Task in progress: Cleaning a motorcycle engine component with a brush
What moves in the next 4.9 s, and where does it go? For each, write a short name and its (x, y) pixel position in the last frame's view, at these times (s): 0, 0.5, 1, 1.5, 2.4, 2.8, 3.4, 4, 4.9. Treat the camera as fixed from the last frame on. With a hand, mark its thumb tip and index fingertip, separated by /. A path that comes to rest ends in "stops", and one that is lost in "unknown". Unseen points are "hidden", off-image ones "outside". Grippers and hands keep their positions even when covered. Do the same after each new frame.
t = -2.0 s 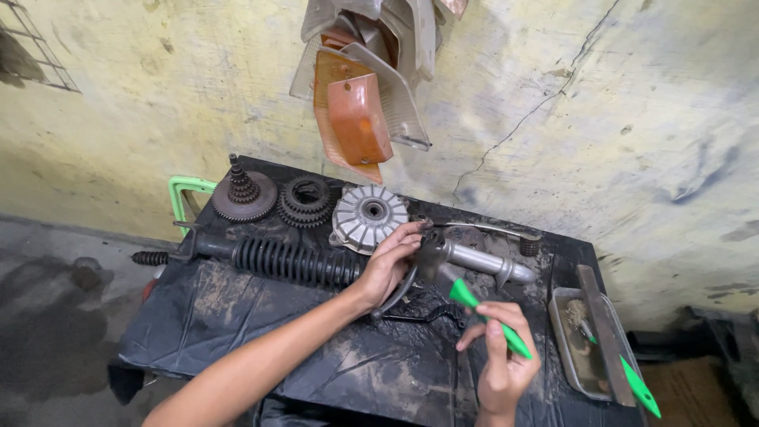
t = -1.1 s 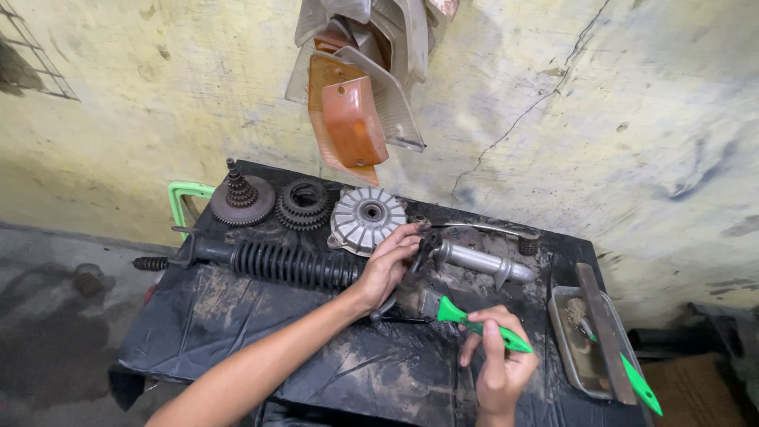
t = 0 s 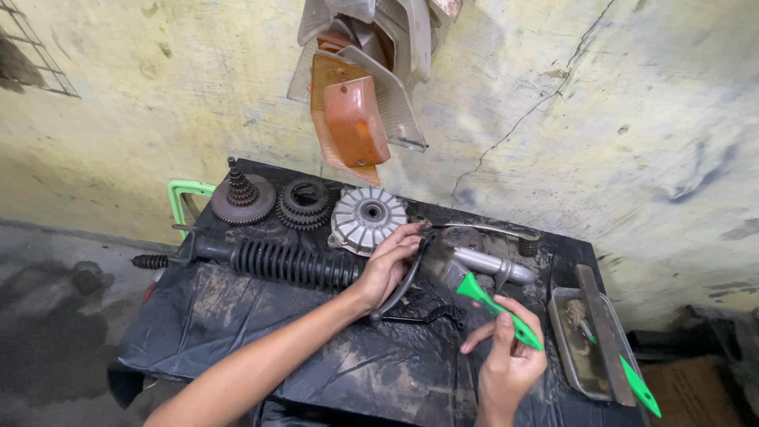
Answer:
green-handled paintbrush: (476, 292) (475, 290) (476, 289) (486, 288) (490, 286) (488, 285) (492, 284) (495, 281) (480, 283)
curved dark grey ball-end lever: (410, 275) (410, 275) (413, 274) (422, 273) stops
left hand: (415, 246)/(425, 226) (416, 246)/(425, 227) (419, 247)/(426, 235) (426, 255)/(432, 236) (429, 252)/(435, 236) (429, 252)/(432, 235) (428, 252)/(430, 234) (427, 252)/(430, 234) (430, 255)/(440, 231)

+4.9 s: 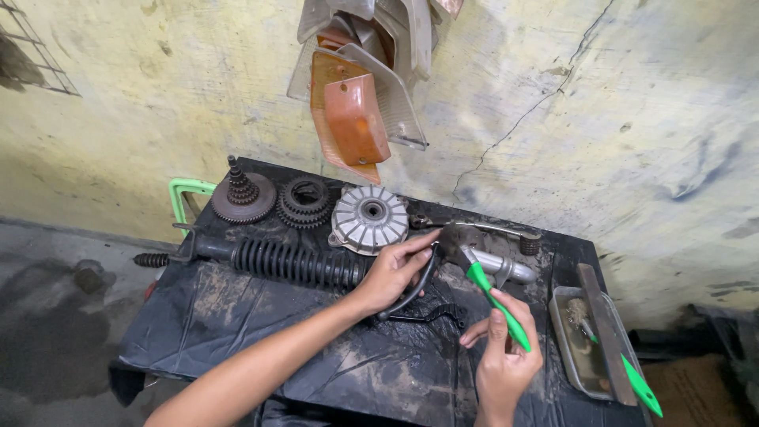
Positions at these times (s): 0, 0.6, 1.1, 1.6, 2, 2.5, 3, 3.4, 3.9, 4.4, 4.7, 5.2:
green-handled paintbrush: (482, 282) (484, 284) (477, 277) (468, 278) (465, 276) (479, 273) (490, 287) (488, 285) (472, 312) (476, 309) (485, 302) (468, 318)
left hand: (431, 254)/(441, 230) (430, 254)/(442, 232) (430, 253)/(441, 230) (428, 255)/(438, 232) (427, 254)/(430, 232) (430, 254)/(438, 222) (427, 254)/(427, 213) stops
right hand: (497, 310)/(492, 295) (503, 314)/(495, 298) (481, 308)/(478, 291) (470, 310)/(463, 291) (471, 311)/(458, 293) (481, 304)/(475, 286) (508, 316)/(497, 303) (508, 315)/(497, 301) (509, 328)/(487, 323) (510, 327)/(489, 322) (512, 329)/(495, 318) (503, 333)/(482, 329)

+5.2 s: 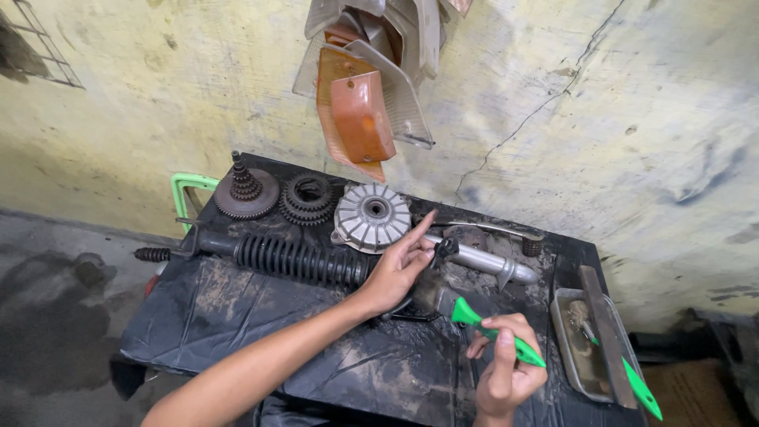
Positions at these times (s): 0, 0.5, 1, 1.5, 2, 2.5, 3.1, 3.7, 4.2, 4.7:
green-handled paintbrush: (471, 317) (476, 307) (491, 295) (489, 283) (501, 295) (496, 291) (495, 298) (499, 251) (490, 253) (463, 258)
curved dark grey ball-end lever: (429, 270) (428, 269) (430, 271) (431, 273) (430, 273) (431, 273) (429, 273) (416, 267) (412, 262) (414, 258)
left hand: (431, 252)/(432, 213) (432, 251)/(434, 214) (434, 256)/(436, 215) (434, 256)/(438, 214) (436, 257)/(437, 215) (434, 256)/(437, 214) (432, 254)/(429, 216) (432, 250)/(435, 235) (424, 241)/(432, 225) (419, 240)/(431, 221)
right hand: (506, 332)/(485, 328) (507, 325)/(491, 319) (517, 325)/(503, 312) (505, 313)/(499, 297) (528, 318)/(517, 310) (524, 316)/(513, 300) (530, 316)/(517, 310) (528, 257)/(512, 258) (511, 271)/(498, 266) (462, 284)/(462, 271)

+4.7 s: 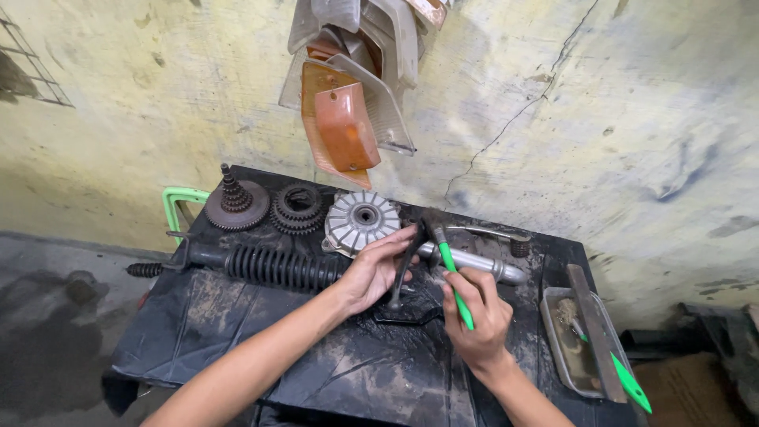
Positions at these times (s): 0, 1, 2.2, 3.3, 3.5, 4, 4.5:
green-handled paintbrush: (448, 261) (473, 251) (453, 275) (442, 254) (456, 241) (531, 239) (524, 243)
curved dark grey ball-end lever: (403, 263) (404, 263) (393, 255) (395, 247) (403, 243) (426, 278) (421, 268)
left hand: (407, 246)/(419, 227) (412, 248)/(422, 230) (396, 242)/(390, 264) (392, 239)/(393, 261) (398, 241)/(410, 259) (417, 275)/(436, 290) (389, 239)/(444, 253)
right hand: (448, 287)/(447, 274) (492, 279)/(481, 268) (476, 298)/(466, 289) (460, 279)/(456, 249) (470, 269)/(474, 262) (478, 257)/(500, 269) (467, 257)/(489, 269)

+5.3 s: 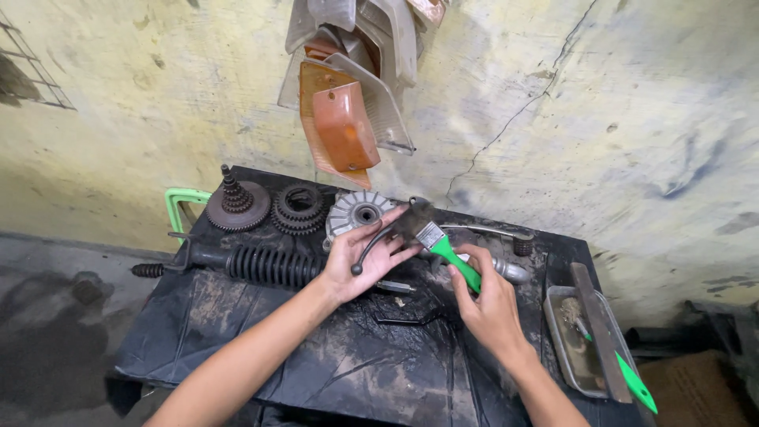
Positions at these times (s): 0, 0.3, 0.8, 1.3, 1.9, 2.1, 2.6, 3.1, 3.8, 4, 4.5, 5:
green-handled paintbrush: (444, 249) (443, 248) (438, 263) (452, 248) (439, 254) (439, 257) (460, 243) (444, 257) (492, 245) (460, 243) (433, 264) (421, 283)
curved dark grey ball-end lever: (382, 234) (384, 236) (388, 238) (389, 242) (384, 245) (387, 251) stops
left hand: (381, 224)/(408, 207) (385, 230)/(405, 208) (387, 232)/(408, 211) (384, 240)/(409, 211) stops
right hand: (454, 271)/(459, 253) (458, 271)/(460, 251) (454, 282)/(447, 257) (463, 267)/(463, 244) (455, 273)/(452, 249) (455, 278)/(451, 254) (468, 266)/(468, 252) (452, 273)/(449, 256) (495, 260)/(476, 260) (472, 262)/(469, 239) (446, 283)/(443, 260) (436, 299)/(431, 280)

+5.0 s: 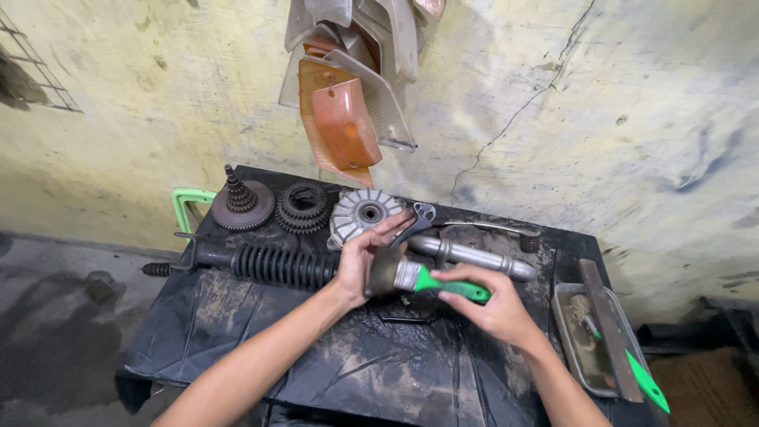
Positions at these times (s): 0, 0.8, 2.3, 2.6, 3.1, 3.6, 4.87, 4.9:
green-handled paintbrush: (425, 280) (445, 262) (449, 252) (448, 251) (455, 245) (446, 257) (454, 263) (455, 261)
right hand: (439, 297)/(435, 278) (459, 282)/(461, 261) (466, 266)/(460, 253) (466, 265)/(459, 254) (475, 259)/(469, 249) (465, 269)/(458, 260) (477, 274)/(469, 263) (476, 274)/(469, 263)

